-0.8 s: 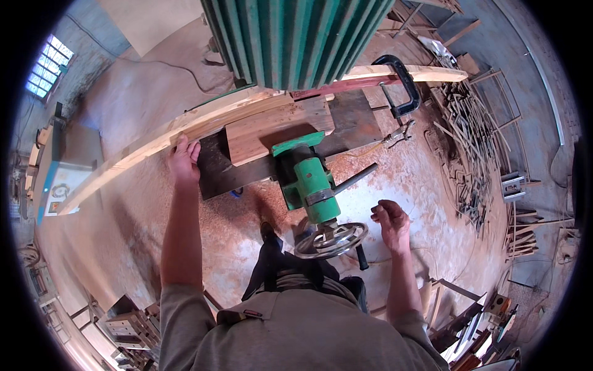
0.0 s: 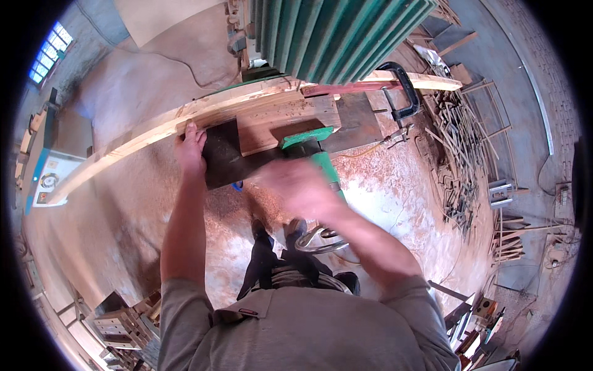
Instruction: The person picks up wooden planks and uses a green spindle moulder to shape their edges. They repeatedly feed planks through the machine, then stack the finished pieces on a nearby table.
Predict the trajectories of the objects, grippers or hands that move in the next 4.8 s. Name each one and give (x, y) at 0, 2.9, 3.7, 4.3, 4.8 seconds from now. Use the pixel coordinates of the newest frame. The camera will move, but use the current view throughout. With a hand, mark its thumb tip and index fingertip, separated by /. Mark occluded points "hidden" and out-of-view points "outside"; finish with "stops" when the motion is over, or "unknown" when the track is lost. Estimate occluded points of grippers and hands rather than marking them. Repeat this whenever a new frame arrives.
short wooden plank with mortises: (239, 110) (230, 107) stops
long green feed lever with white handle: hidden hidden (483, 151) (461, 166) (510, 107)
left hand: (192, 123)/(191, 123) (179, 122)/(181, 124) stops

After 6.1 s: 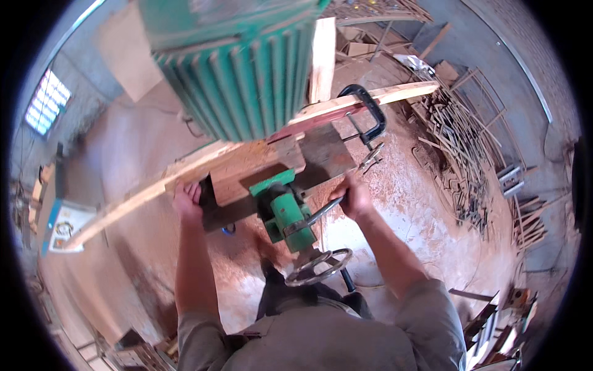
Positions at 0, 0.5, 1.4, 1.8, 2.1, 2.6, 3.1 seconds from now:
short wooden plank with mortises: (221, 161) (157, 186) (220, 218) (182, 190) (185, 175) (199, 166) (210, 162)
left hand: (177, 183)/(182, 182) (94, 226)/(102, 223) (172, 263)/(183, 259) (134, 229)/(137, 222) (137, 202)/(141, 197) (147, 195)/(148, 191) (165, 187)/(168, 186)
right hand: (348, 168)/(344, 186) (346, 198)/(344, 193) (212, 221)/(208, 212) (209, 241)/(212, 226) (259, 251)/(251, 240) (330, 244)/(321, 236) (362, 203)/(358, 198)

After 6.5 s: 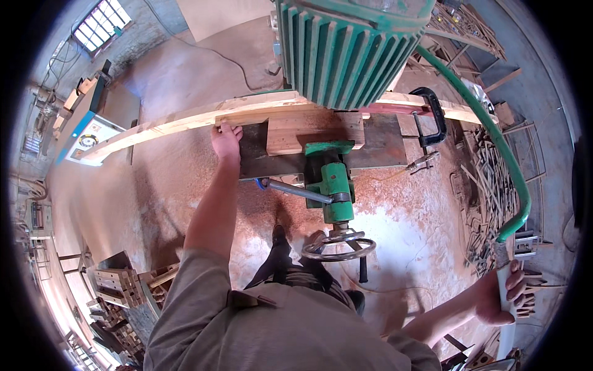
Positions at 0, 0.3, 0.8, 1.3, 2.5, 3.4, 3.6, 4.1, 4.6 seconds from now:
short wooden plank with mortises: (273, 114) (271, 113) (274, 111) (275, 109) (190, 120) (405, 302) (417, 333) outside outside
long green feed lever with white handle: (502, 147) (489, 161) (506, 165) hidden hidden hidden hidden hidden hidden
left hand: (224, 120)/(224, 121) (221, 121)/(220, 123) (222, 120)/(223, 122) (218, 120)/(223, 126) (138, 140)/(140, 129) (356, 295)/(369, 279) (390, 324)/(401, 315) (397, 308)/(399, 301) (384, 294)/(385, 287)
right hand: (514, 320)/(514, 303) (488, 316)/(495, 293) (508, 317)/(517, 288) unknown

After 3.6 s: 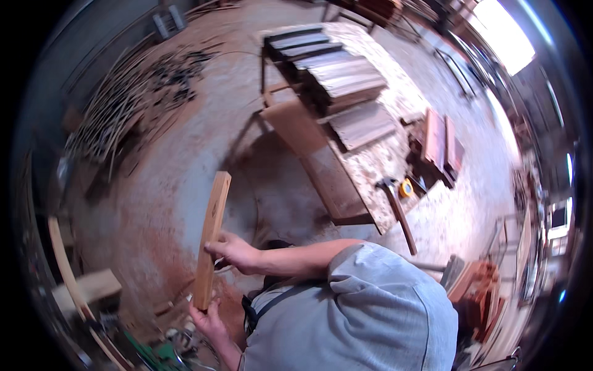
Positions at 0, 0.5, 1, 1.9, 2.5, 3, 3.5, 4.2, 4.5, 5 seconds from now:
short wooden plank with mortises: (211, 239) (361, 148) (372, 152) (374, 148) (376, 139) hidden hidden hidden hidden hidden
left hand: (211, 304)/(199, 295) (208, 270)/(204, 265) (206, 289)/(203, 285) (213, 303)/(211, 300) (243, 323)/(245, 325) (296, 339)/(295, 340) (351, 369)/(351, 366) outside outside outside
right hand: (207, 244)/(207, 245) (358, 148)/(354, 150) (371, 148)/(369, 151) (376, 141)/(374, 146) (352, 155)/(356, 147) (271, 184)/(270, 177) (263, 299)/(265, 295) (258, 345)/(259, 340) outside outside

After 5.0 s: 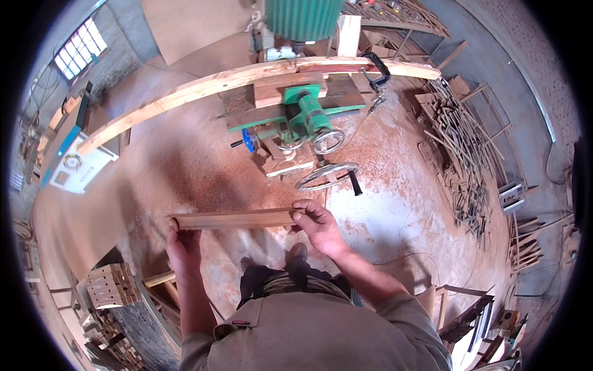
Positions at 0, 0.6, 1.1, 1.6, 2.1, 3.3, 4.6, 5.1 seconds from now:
short wooden plank with mortises: (235, 220) (217, 101) (234, 90) (229, 92) (247, 90) (257, 90) stops
dark metal clamp lever: hidden (344, 114) (344, 114) (344, 114) (344, 114) (277, 121) (282, 117) (282, 117)
left hand: (170, 223)/(177, 215) (166, 117)/(172, 112) (188, 98)/(193, 97) (190, 99)/(191, 99) (209, 97)/(209, 97) (222, 95)/(220, 98) stops
right hand: (296, 216)/(292, 206) (377, 159)/(373, 158) (383, 174)/(377, 177) (388, 164)/(384, 166) (387, 168)/(382, 172) (249, 120)/(263, 128) unknown

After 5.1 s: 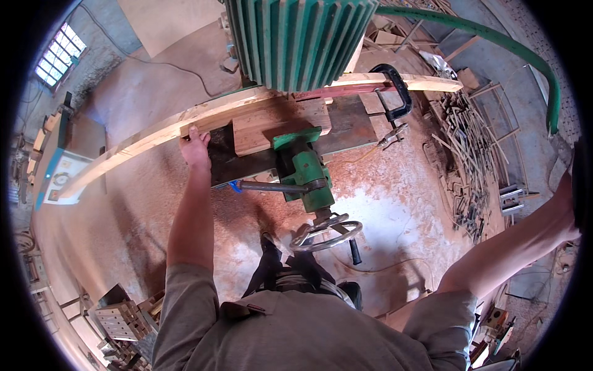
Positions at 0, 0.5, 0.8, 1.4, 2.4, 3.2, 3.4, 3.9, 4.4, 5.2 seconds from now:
short wooden plank with mortises: (239, 113) (238, 114) (238, 113) (238, 112) (240, 110) (237, 117) (230, 117) (129, 145) (192, 160) (203, 122)
dark metal clamp lever: (271, 186) (271, 186) (271, 186) (271, 186) (271, 186) (351, 171) stops
long green feed lever with white handle: hidden hidden (496, 105) (469, 135) hidden hidden hidden hidden hidden hidden
left hand: (193, 126)/(191, 128) (193, 126)/(188, 129) (193, 126)/(188, 129) (193, 126)/(189, 130) (198, 124)/(195, 126) (190, 131)/(189, 131) (181, 132)/(184, 131) (94, 150)/(94, 145) (146, 186)/(147, 175) (147, 148)/(151, 143)

